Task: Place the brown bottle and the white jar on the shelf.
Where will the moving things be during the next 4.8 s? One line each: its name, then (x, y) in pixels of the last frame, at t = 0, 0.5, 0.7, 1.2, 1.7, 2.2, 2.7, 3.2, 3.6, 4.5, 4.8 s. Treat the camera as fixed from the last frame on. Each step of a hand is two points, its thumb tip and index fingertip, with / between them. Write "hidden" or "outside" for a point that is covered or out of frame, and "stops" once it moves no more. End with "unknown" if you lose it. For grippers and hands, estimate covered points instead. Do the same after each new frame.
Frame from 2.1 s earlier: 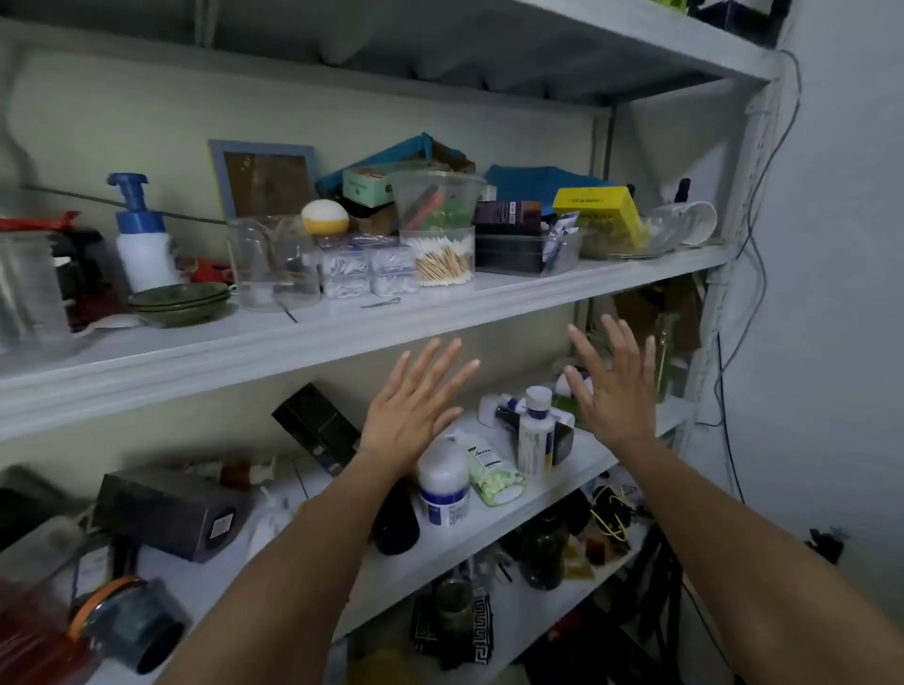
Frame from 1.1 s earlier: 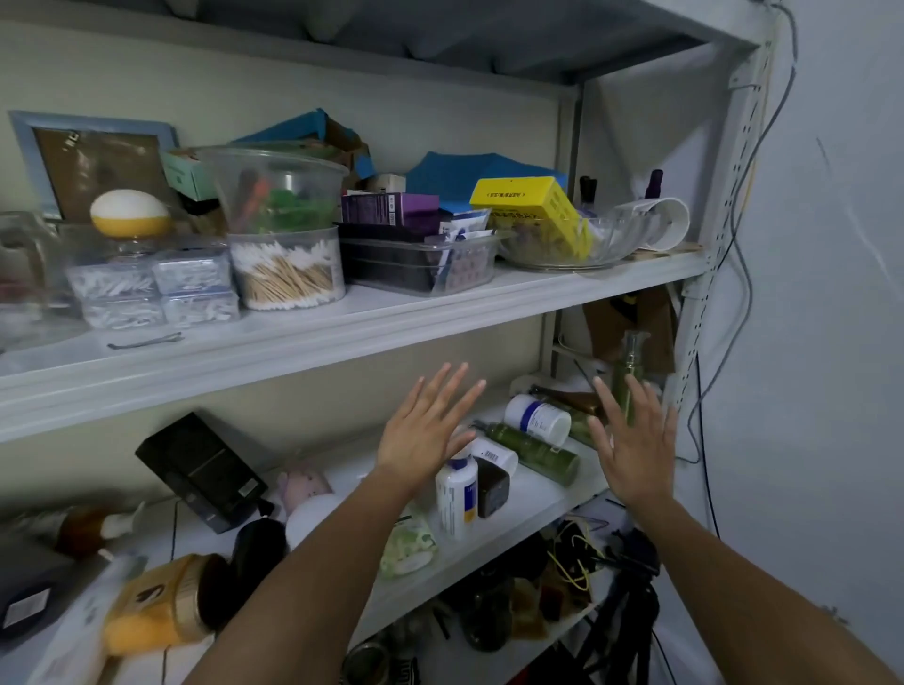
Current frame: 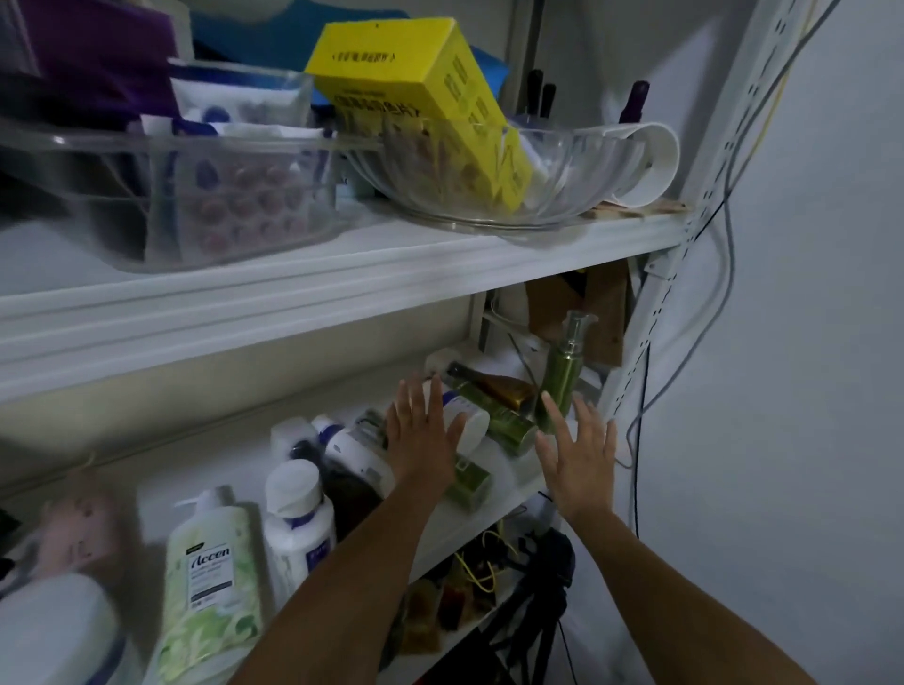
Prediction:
amber brown bottle with clear cap: (499, 388) (499, 388) (499, 388) (499, 388) (499, 388) (499, 388) (497, 386) (501, 377) (490, 360) (473, 378) (444, 396)
left hand: (458, 410)/(431, 373) (457, 389)/(429, 354) (452, 380)/(422, 349) (459, 366)/(433, 341) (464, 359)/(440, 339) (455, 362)/(425, 348) (454, 369)/(421, 357) (452, 330)/(435, 331) (425, 316)/(413, 320) (389, 303)/(385, 300) (361, 313)/(352, 320)
right hand: (544, 427)/(549, 397) (529, 404)/(535, 387) (527, 396)/(530, 401) (518, 391)/(524, 402) (511, 394)/(520, 394) (512, 400)/(522, 398) (519, 409)/(521, 401) (520, 425)/(524, 394) (516, 388)/(511, 378) (498, 391)/(492, 400) (468, 419)/(468, 416)

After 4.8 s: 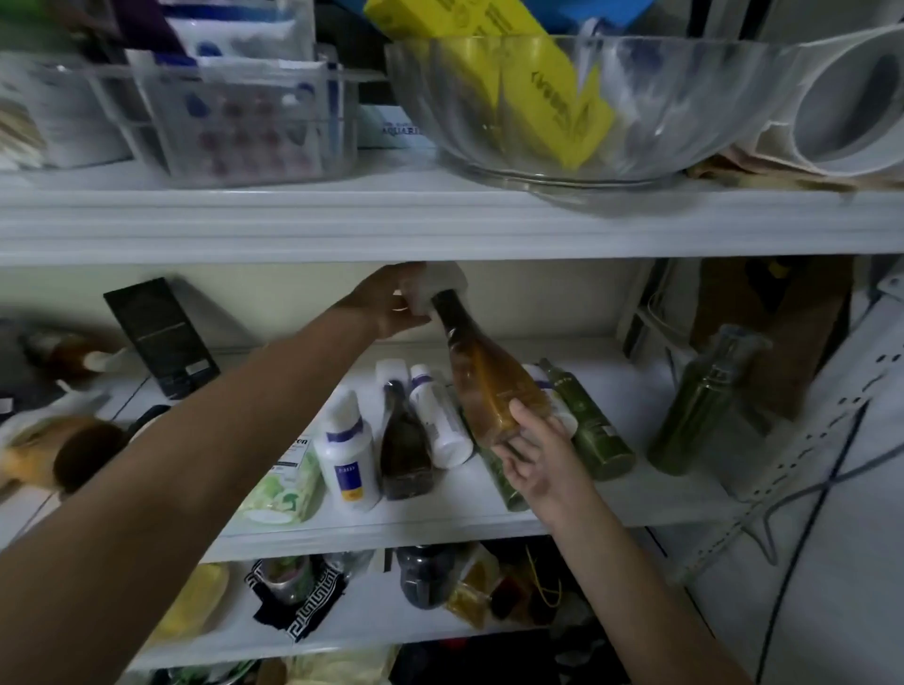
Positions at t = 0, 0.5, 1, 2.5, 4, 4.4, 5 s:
amber brown bottle with clear cap: (484, 374) (354, 350) (179, 385) outside outside outside outside
left hand: (436, 271)/(431, 278) (353, 301)/(361, 329) (191, 344)/(203, 351) outside outside outside outside
right hand: (504, 408)/(515, 406) (373, 363)/(396, 373) (164, 402)/(209, 370) outside outside outside outside

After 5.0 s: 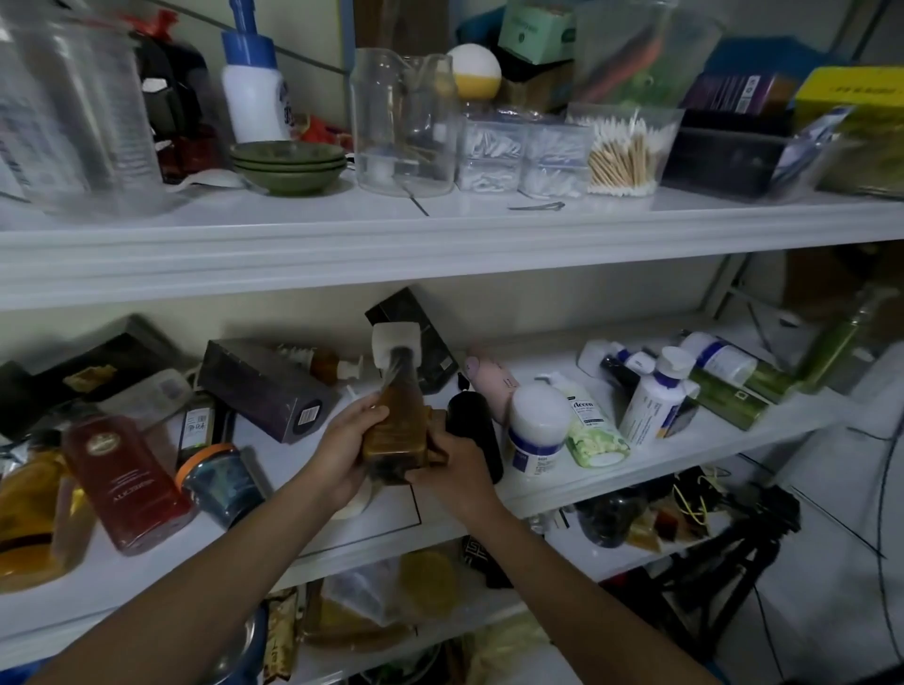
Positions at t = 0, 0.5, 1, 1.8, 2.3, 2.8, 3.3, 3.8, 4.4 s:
amber brown bottle with clear cap: (398, 417) (456, 396) (546, 360) (584, 361) (649, 302) (760, 309) (699, 363) (707, 376) (707, 376)
left hand: (388, 409)/(397, 395) (445, 383)/(451, 368) (534, 351)/(532, 343) (578, 353)/(557, 344) (636, 290)/(626, 287) (747, 302)/(734, 292) (689, 358)/(660, 351) (724, 305)/(686, 286) (612, 322)/(571, 293)
right hand: (405, 475)/(405, 440) (463, 442)/(463, 405) (557, 405)/(549, 380) (594, 403)/(579, 376) (663, 334)/(648, 305) (773, 342)/(754, 316) (722, 399)/(699, 374) (723, 341)/(697, 323) (669, 315)/(652, 294)

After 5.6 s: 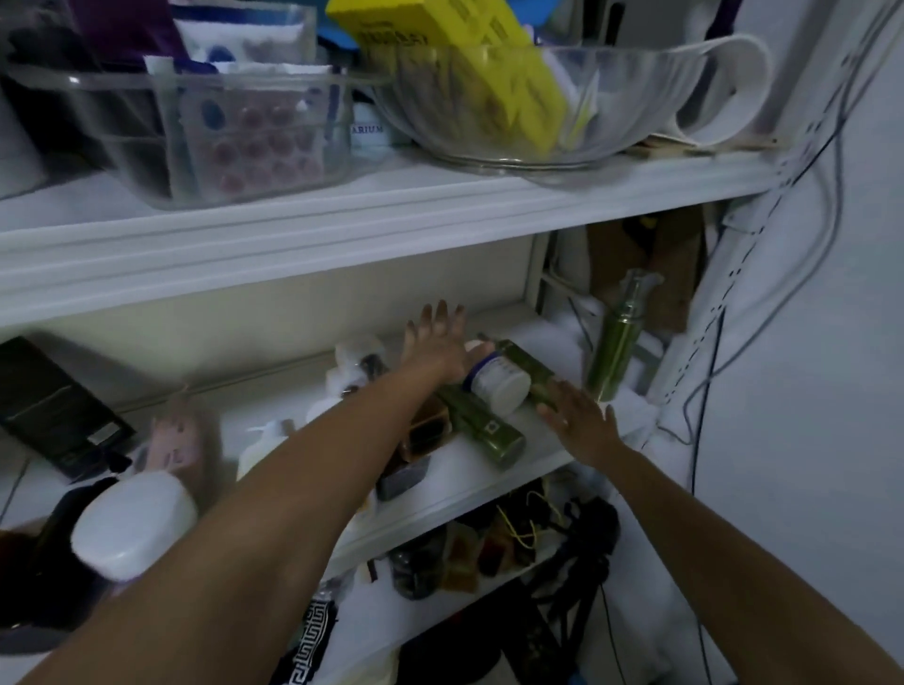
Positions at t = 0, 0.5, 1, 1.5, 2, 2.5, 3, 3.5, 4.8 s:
white jar with blue band: (494, 377) (494, 377) (501, 371) (507, 361) (507, 323) (478, 320) (483, 334) (511, 365) (532, 359)
olive green pump bottle: (480, 424) (480, 424) (480, 424) (480, 424) (480, 424) (480, 424) (491, 395) (522, 361) (562, 362)
left hand: (488, 342)/(459, 302) (486, 343)/(447, 322) (471, 383)/(455, 355) (488, 338)/(467, 337) (471, 274)/(461, 297) (433, 284)/(430, 306) (448, 303)/(436, 321) (484, 342)/(469, 344) (397, 374)/(381, 399)
right hand: (543, 401)/(552, 377) (520, 378)/(526, 371) (514, 386)/(513, 393) (519, 361)/(510, 383) (508, 332)/(500, 333) (488, 377)/(482, 356) (483, 433)/(515, 408) (502, 411)/(514, 371) (424, 386)/(430, 420)

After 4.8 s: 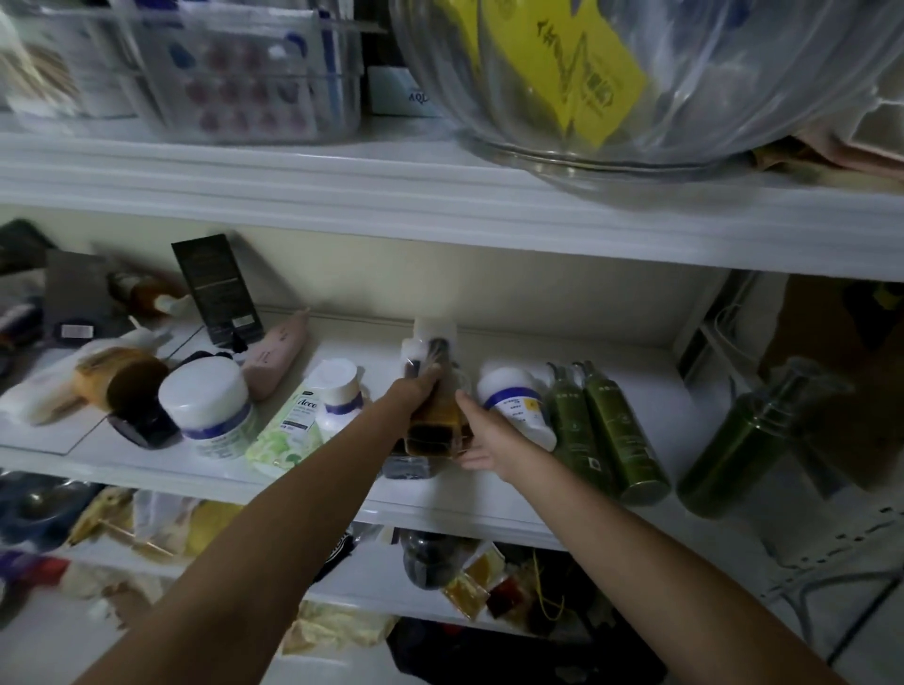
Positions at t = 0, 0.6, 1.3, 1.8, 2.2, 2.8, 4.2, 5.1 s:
amber brown bottle with clear cap: (438, 410) (423, 418) (415, 418) (432, 405) (482, 449) (431, 474) (12, 383) (184, 375)
dark brown bottle with clear cap: (410, 455) (410, 455) (422, 479) (437, 459) (481, 507) (439, 507) (108, 464) (214, 445)
left hand: (441, 365)/(425, 383) (440, 388)/(431, 412) (417, 395)/(438, 423) (446, 367)/(465, 397) (484, 396)/(502, 425) (455, 346)/(486, 386) (161, 361)/(190, 391) (238, 365)/(259, 389)
right hand: (453, 388)/(457, 425) (426, 392)/(417, 432) (424, 387)/(418, 446) (436, 372)/(433, 401) (475, 387)/(471, 431) (446, 339)/(427, 384) (101, 362)/(195, 393) (251, 363)/(263, 392)

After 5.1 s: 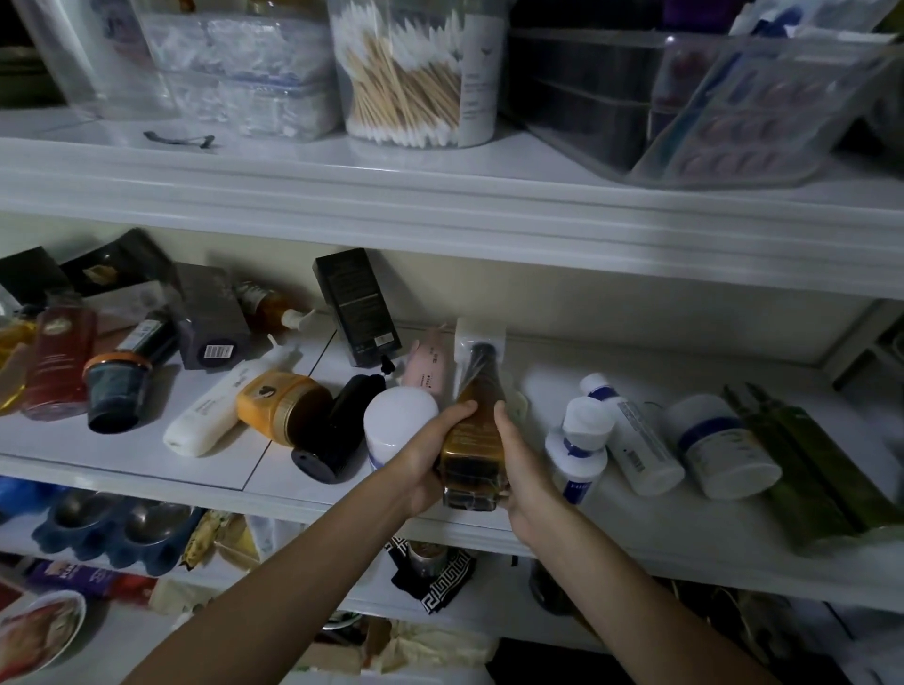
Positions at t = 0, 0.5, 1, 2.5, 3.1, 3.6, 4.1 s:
amber brown bottle with clear cap: (476, 427) (458, 424) (442, 415) (443, 442) (437, 425) stops
dark brown bottle with clear cap: (470, 496) (472, 496) (455, 490) (438, 508) (437, 500) (437, 493) hidden
light green Accen lotion bottle: (514, 414) (514, 414) (493, 423) (483, 451) (236, 408) (56, 439) (94, 414)
left hand: (483, 406)/(495, 430) (471, 415)/(483, 440) (454, 405)/(462, 426) (456, 435)/(459, 447) (300, 423)/(327, 416) (90, 472)/(110, 474) (89, 444)/(94, 446)
right hand: (492, 403)/(483, 430) (492, 461)/(478, 467) (472, 456)/(469, 462) (491, 458)/(505, 456) (323, 415)/(308, 410) (99, 470)/(119, 468) (127, 389)/(137, 397)

